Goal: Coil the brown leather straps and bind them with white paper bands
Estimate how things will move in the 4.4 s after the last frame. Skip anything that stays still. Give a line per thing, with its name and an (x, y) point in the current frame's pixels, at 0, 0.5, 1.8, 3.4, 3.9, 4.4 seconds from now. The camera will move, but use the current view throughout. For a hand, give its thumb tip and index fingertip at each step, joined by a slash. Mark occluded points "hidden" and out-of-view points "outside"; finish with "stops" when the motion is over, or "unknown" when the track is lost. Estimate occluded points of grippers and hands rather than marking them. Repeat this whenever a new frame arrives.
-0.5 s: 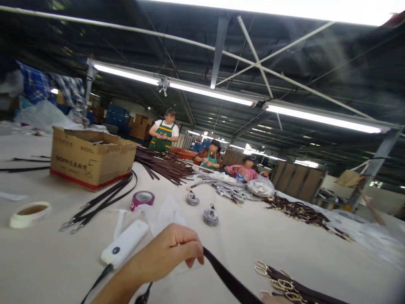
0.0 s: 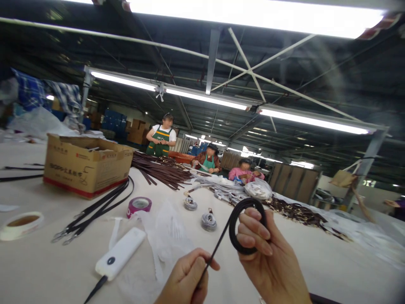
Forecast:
dark leather strap with metal clasps: (240, 221) (216, 240) (217, 245) (191, 302) (191, 287) (183, 292)
left hand: (211, 256)/(219, 273) (217, 289)/outside (199, 246)/(212, 262) (200, 282)/(204, 289) (186, 283)/(195, 273) (172, 274)/(186, 261)
right hand: (270, 210)/(263, 221) (212, 251)/(213, 264) (239, 245)/(222, 270) unknown

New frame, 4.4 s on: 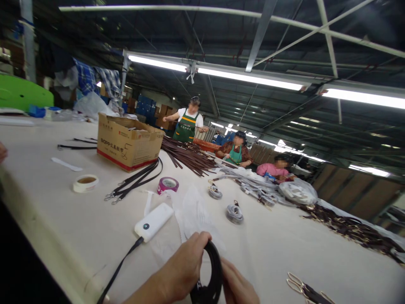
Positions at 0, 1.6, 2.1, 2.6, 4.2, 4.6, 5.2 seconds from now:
dark leather strap with metal clasps: (212, 274) (191, 295) (158, 271) (139, 249) (196, 261) (195, 270) (191, 269)
white paper band: (182, 225) (182, 225) (176, 213) (179, 213) (197, 298) (204, 284) (195, 279)
left hand: (201, 254)/(215, 246) (186, 293)/(190, 297) (143, 257)/(145, 274) (124, 241)/(130, 255) (187, 285)/(193, 273) outside outside/(193, 303)

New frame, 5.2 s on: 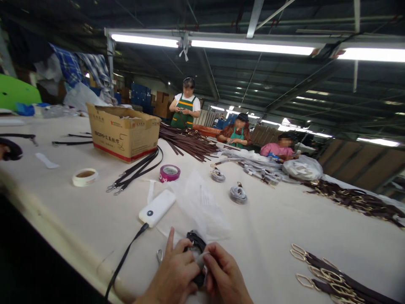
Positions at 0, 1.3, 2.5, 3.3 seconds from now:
dark leather strap with metal clasps: (196, 250) (195, 250) (194, 248) (202, 267)
white paper band: (200, 259) (205, 277) (202, 269) (204, 252)
left hand: (193, 282)/(199, 280) (194, 279)/(207, 273) (189, 279)/(197, 283) (200, 262)/(200, 272)
right hand: (204, 252)/(204, 263) (206, 277)/(206, 253) (205, 258)/(205, 270) (205, 224)/(205, 237)

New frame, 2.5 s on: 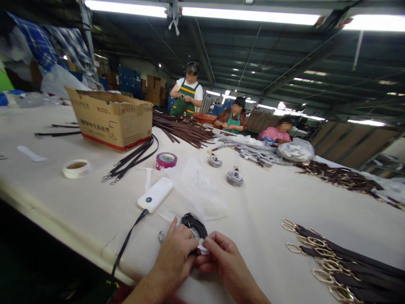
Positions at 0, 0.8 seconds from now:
dark leather strap with metal clasps: (194, 228) (202, 245)
white paper band: (202, 247) (203, 230)
left hand: (190, 255)/(197, 258) (200, 241)/(199, 250)
right hand: (204, 236)/(204, 247) (203, 206)/(204, 218)

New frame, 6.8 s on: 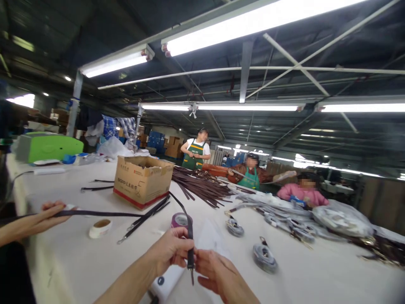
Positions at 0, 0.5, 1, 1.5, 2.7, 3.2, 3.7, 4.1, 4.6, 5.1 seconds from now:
dark leather strap with metal clasps: (189, 230) (200, 239) (195, 249) (236, 247) (228, 278) (227, 288) (263, 222) (253, 217) (225, 229) (258, 235)
left hand: (197, 245)/(190, 239) (211, 264)/(207, 259) (206, 277)/(221, 274) (220, 260)/(220, 274) (218, 299)/(219, 300) (225, 279)/(202, 272) (221, 223)/(224, 233) (231, 251)/(225, 266) (207, 235)/(197, 251) (216, 230)/(216, 247)
right hand: (210, 247)/(195, 256) (209, 282)/(207, 255) unknown

